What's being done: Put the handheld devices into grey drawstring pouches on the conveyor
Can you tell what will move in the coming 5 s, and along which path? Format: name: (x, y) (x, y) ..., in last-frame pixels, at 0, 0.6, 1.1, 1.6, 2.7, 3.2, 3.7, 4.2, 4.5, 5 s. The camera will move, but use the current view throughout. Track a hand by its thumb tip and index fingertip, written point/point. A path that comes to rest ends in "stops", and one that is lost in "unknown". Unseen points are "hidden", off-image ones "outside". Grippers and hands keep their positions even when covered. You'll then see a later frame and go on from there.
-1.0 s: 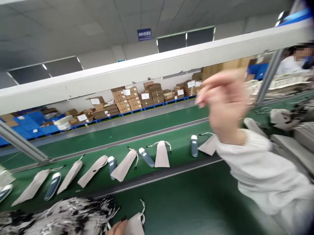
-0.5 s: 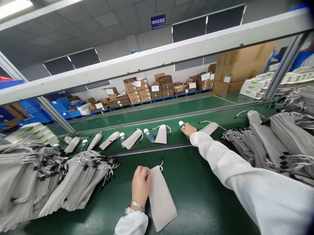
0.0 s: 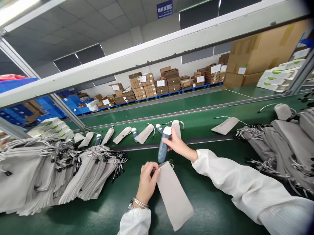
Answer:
blue and white handheld device: (160, 129) (160, 129) (173, 129) hidden hidden hidden hidden hidden hidden hidden
blue and white handheld device: (135, 134) (135, 134) (135, 134) (135, 134) (135, 134) (166, 131) (171, 131) (170, 137) (169, 139) (170, 134)
grey drawstring pouch: (174, 195) (168, 151) (205, 123) stops
grey drawstring pouch: hidden hidden (167, 158) (170, 170) (207, 118) stops
small stack of grey pouches: hidden hidden hidden hidden (89, 171) (78, 176) (119, 188) (171, 202) stops
left hand: (158, 168)/(158, 172) (145, 152)/(145, 153) (152, 154)/(154, 156) (156, 158)/(157, 159) (94, 171)/(85, 166) (75, 169)/(75, 171) unknown
right hand: (162, 140)/(165, 133) (179, 124)/(179, 125) (169, 124)/(170, 118) unknown

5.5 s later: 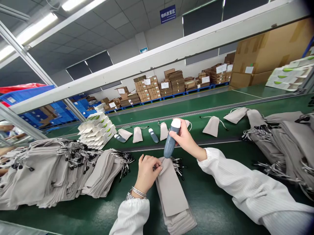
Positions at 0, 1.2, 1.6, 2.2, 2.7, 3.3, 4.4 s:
blue and white handheld device: (153, 135) (153, 135) (153, 135) (167, 128) (170, 137) (173, 136) hidden
blue and white handheld device: (120, 138) (120, 138) (120, 138) (120, 138) (120, 138) (120, 138) (157, 132)
grey drawstring pouch: (172, 186) (170, 166) (197, 120) stops
grey drawstring pouch: hidden (172, 198) (169, 184) (172, 186) (172, 190) (173, 189) (191, 129)
left hand: (159, 167)/(160, 167) (143, 149)/(142, 153) (157, 163)/(158, 162) (158, 166)/(158, 166) (160, 167)/(159, 167) (161, 163)/(159, 164) (158, 165)/(159, 165)
right hand: (169, 132)/(173, 122) (171, 132)/(172, 134) (172, 120)/(172, 113) (169, 128)/(174, 124) (166, 132)/(170, 125) (166, 132)/(171, 122) (162, 130)/(160, 123)

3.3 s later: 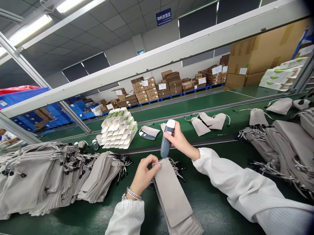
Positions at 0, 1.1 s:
blue and white handheld device: (147, 135) (153, 134)
grey drawstring pouch: (172, 191) (188, 130)
right hand: (164, 134)/(169, 124) (160, 131)/(158, 124)

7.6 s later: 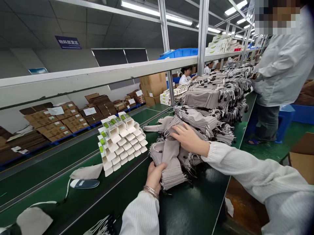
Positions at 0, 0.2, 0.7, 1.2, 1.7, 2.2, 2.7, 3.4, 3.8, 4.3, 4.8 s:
thick bundle of grey pouches: (168, 162) (160, 165) (142, 162) (139, 169) (121, 204) outside outside outside outside outside hidden
left hand: (166, 165)/(162, 160) (157, 167)/(153, 160) (138, 165)/(134, 154) (132, 175)/(131, 167) (103, 226)/(99, 203) outside unknown
right hand: (180, 140)/(171, 135) (181, 133)/(172, 131) (180, 136)/(178, 134) (171, 141)/(174, 141) (132, 180)/(126, 163) (66, 205)/(73, 202) unknown

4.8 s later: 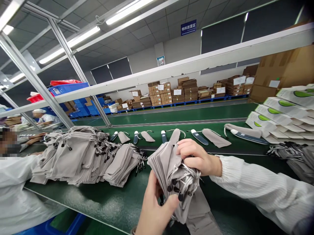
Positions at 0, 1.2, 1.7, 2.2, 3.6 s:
blue and white handheld device: (249, 137) (249, 137) (266, 126) (228, 128) hidden
thick bundle of grey pouches: (173, 176) hidden hidden (122, 151) (122, 151)
right hand: (186, 164)/(185, 169) (188, 121)/(189, 118) (257, 124)/(262, 122) (226, 132)/(227, 129) (188, 141)/(183, 145)

